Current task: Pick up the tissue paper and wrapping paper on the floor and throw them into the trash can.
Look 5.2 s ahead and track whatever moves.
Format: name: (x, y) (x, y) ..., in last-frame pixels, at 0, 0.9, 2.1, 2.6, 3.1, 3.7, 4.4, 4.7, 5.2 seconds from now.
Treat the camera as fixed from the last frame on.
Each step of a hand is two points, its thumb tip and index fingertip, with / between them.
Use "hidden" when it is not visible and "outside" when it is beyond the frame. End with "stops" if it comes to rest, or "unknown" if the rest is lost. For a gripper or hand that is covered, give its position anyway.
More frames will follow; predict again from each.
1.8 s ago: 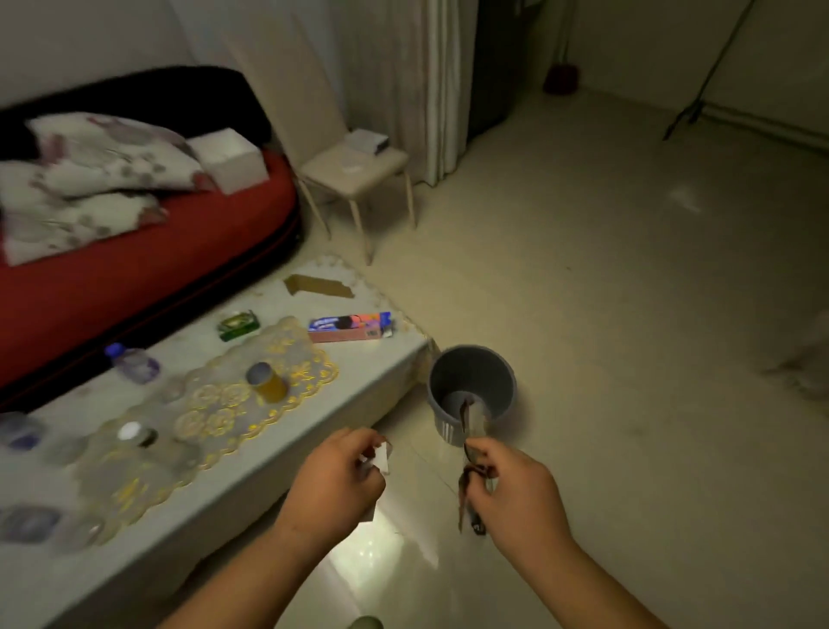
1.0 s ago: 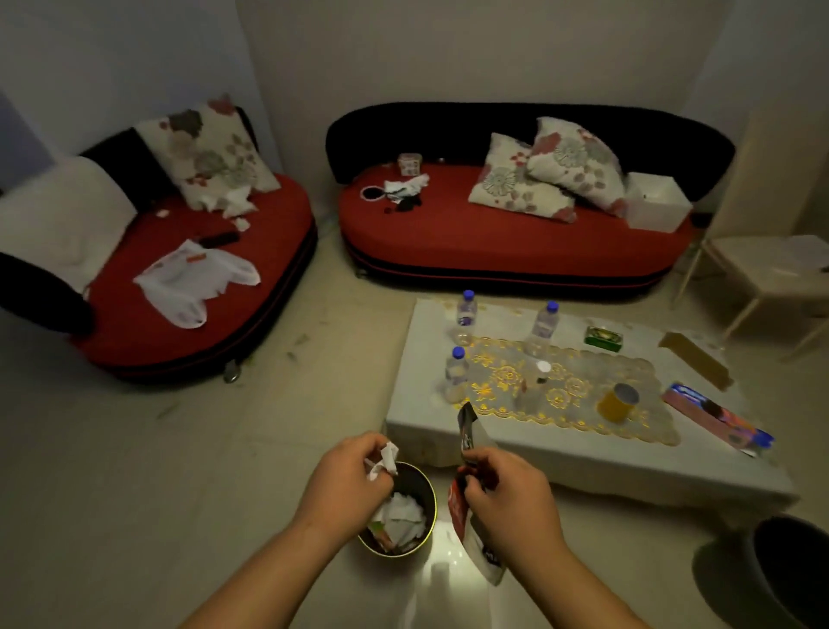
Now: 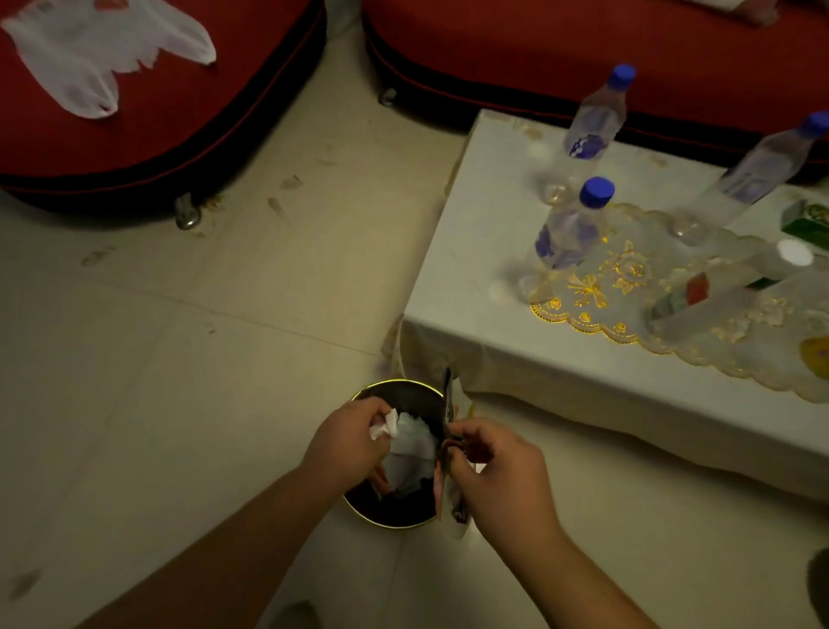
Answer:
crumpled white tissue: (385, 425) (361, 425) hidden hidden hidden hidden hidden hidden hidden
black and red snack wrapper: (452, 454) (398, 441) hidden hidden hidden hidden hidden hidden hidden
left hand: (389, 440)/(396, 423) (341, 452)/(347, 425) unknown
right hand: (448, 458)/(443, 434) (398, 453)/(396, 431) unknown

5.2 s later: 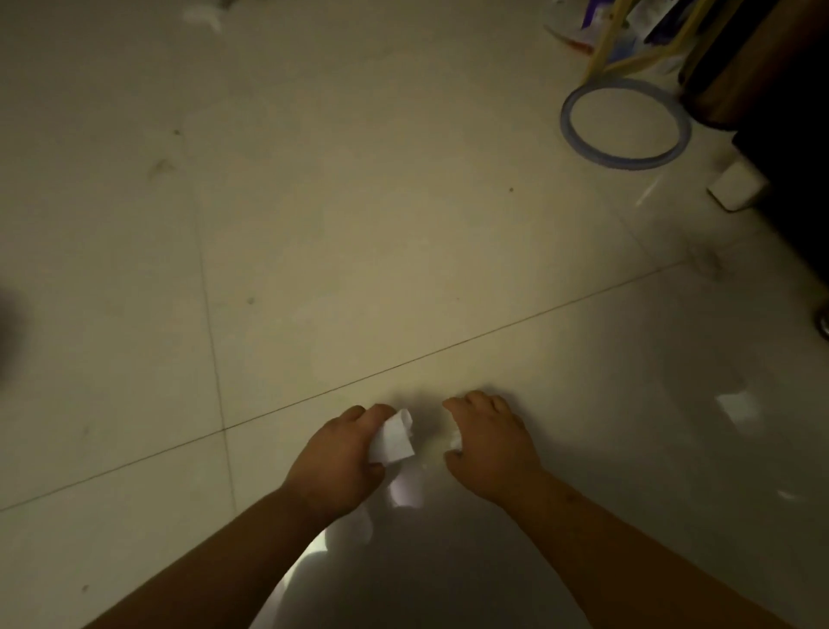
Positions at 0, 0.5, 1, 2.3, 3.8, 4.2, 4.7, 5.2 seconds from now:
long white tissue: (394, 444) (383, 430) (198, 164) hidden hidden hidden hidden hidden
small white tissue wad: (455, 440) (461, 435) (606, 5) hidden hidden hidden hidden hidden
left hand: (379, 467)/(392, 412) (374, 449)/(380, 395) (139, 160)/(214, 39) unknown
right hand: (451, 452)/(447, 406) (475, 444)/(469, 438) (625, 92)/outside unknown

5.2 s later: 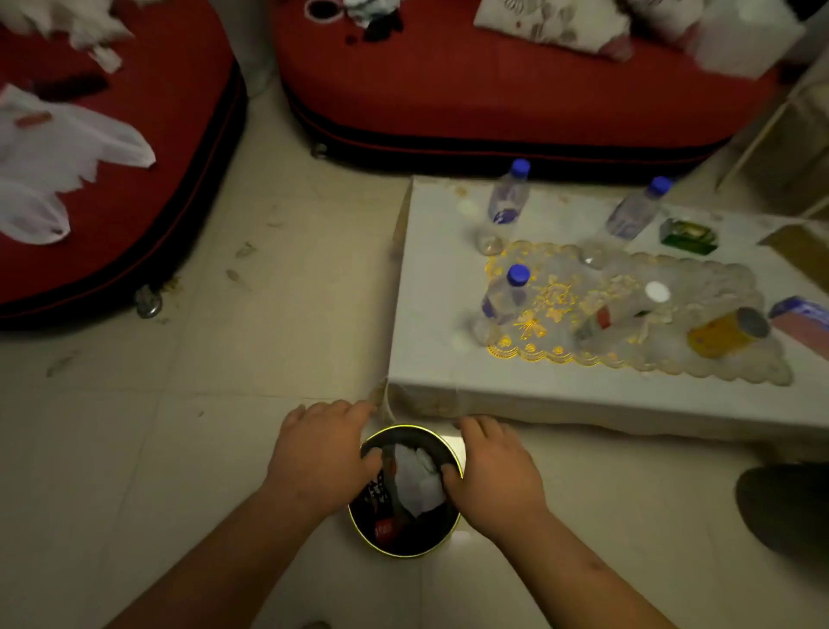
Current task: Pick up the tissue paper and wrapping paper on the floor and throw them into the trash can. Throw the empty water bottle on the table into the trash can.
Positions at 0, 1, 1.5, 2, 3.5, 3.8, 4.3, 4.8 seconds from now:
clear bottle with blue cap: (505, 208) (505, 208) (505, 208) (505, 208) (538, 201) (558, 154) outside hidden
clear bottle with blue cap: (503, 303) (503, 303) (503, 303) (503, 303) (532, 279) (561, 251) outside hidden
left hand: (379, 447)/(373, 408) (689, 105)/(643, 24) (678, 57)/(664, 16) (545, 110)/(569, 89) (528, 209)/(551, 202) (552, 182)/(575, 153) outside unknown
right hand: (446, 464)/(456, 432) (823, 297)/outside outside (588, 172)/(622, 167) (525, 267)/(544, 263) (554, 238)/(578, 235) outside unknown

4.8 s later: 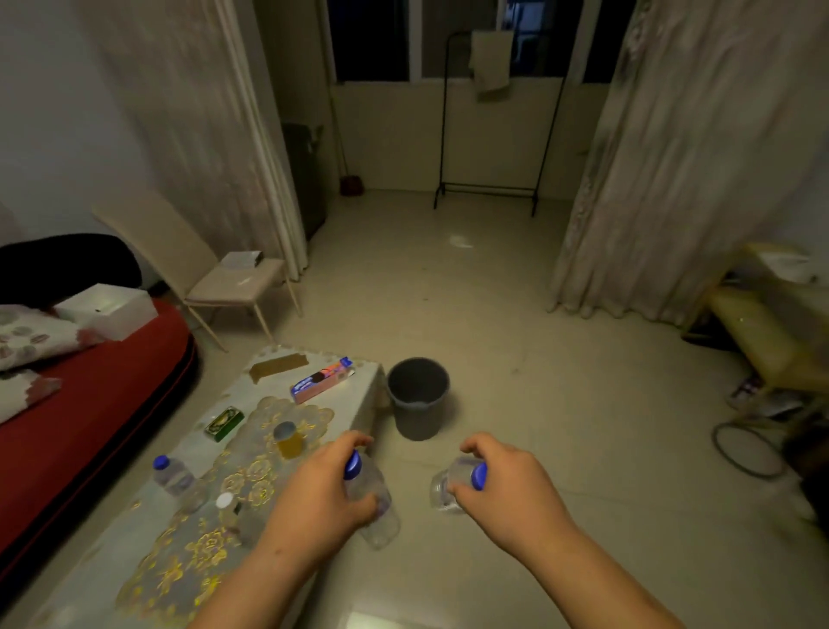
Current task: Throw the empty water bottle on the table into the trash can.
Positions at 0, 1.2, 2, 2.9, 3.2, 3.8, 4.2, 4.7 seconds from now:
clear bottle with blue cap: (370, 497) (427, 281) (430, 287) (416, 347) (423, 330) (423, 330) hidden hidden
clear bottle with blue cap: (457, 482) (478, 297) (451, 307) (434, 367) (430, 358) (430, 358) hidden hidden
left hand: (380, 507)/(374, 445) (426, 309)/(420, 280) (426, 315)/(417, 302) (415, 380)/(410, 368) (416, 371)/(410, 358) (420, 308)/(410, 301) (376, 299)/(356, 292) (271, 378)/(235, 375)
right hand: (455, 484)/(461, 452) (474, 305)/(482, 294) (447, 315)/(449, 307) (432, 379)/(433, 371) (434, 366)/(438, 359) (445, 305)/(444, 296) (408, 288)/(400, 278) (316, 349)/(299, 329)

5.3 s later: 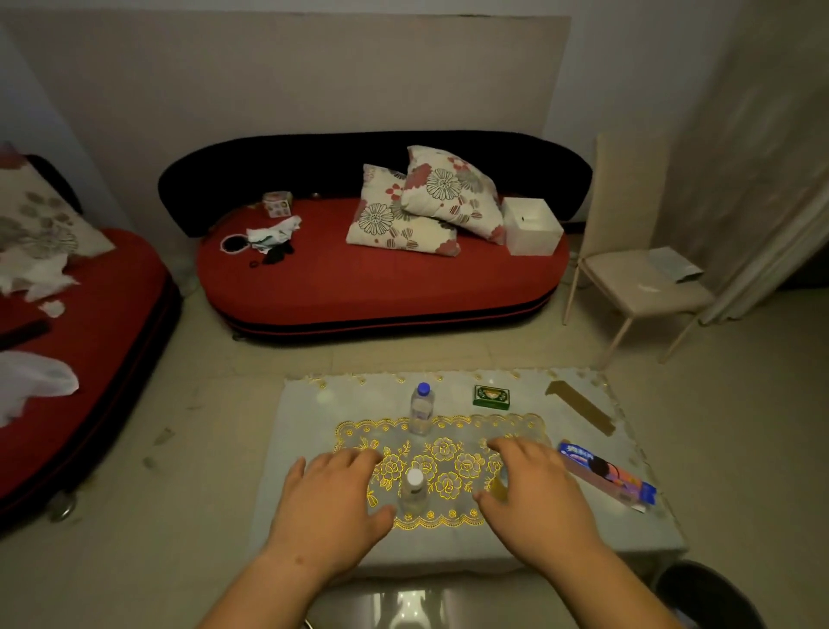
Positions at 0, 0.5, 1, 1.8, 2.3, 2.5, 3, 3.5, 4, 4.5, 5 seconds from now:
clear bottle with blue cap: (422, 409) (422, 409) (421, 400) (463, 367) (667, 411) (828, 499) outside outside outside outside outside
clear bottle with white cap: (413, 489) (413, 489) (416, 491) (421, 398) (566, 382) (679, 438) outside outside (753, 619) (687, 610) outside
left hand: (395, 503)/(382, 449) (437, 459)/(420, 436) (426, 485)/(423, 461) (428, 396)/(428, 365) (586, 387)/(600, 348) (717, 442)/(733, 397) outside outside outside/(823, 609) (730, 622)/(739, 599) (747, 622)/(756, 600)
right hand: (473, 490)/(486, 442) (463, 423)/(470, 392) (415, 401)/(423, 376) (456, 365)/(461, 344) (657, 413)/(676, 386) (803, 493)/outside outside outside outside outside outside

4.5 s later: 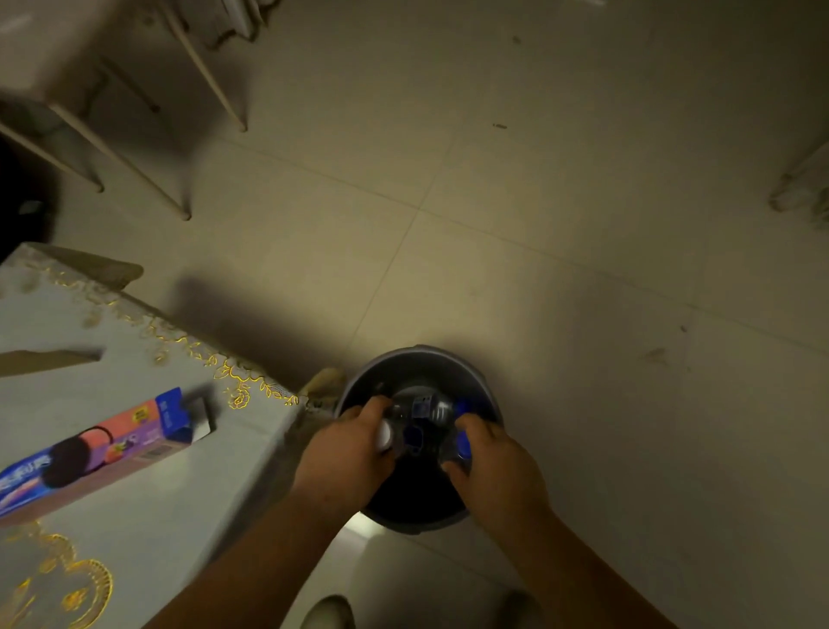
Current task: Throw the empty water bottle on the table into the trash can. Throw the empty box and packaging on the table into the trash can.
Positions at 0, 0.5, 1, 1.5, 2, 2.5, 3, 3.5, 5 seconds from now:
clear bottle with blue cap: (455, 445) (445, 418) (445, 418) hidden hidden hidden hidden hidden hidden
clear bottle with white cap: (391, 434) (425, 453) (425, 453) (425, 453) (425, 453) (425, 453) (425, 453) hidden hidden
left hand: (397, 446)/(390, 397) (393, 449)/(388, 397) (309, 446)/(291, 331) unknown
right hand: (443, 461)/(457, 417) (451, 456)/(467, 412) (535, 425)/(535, 289) unknown

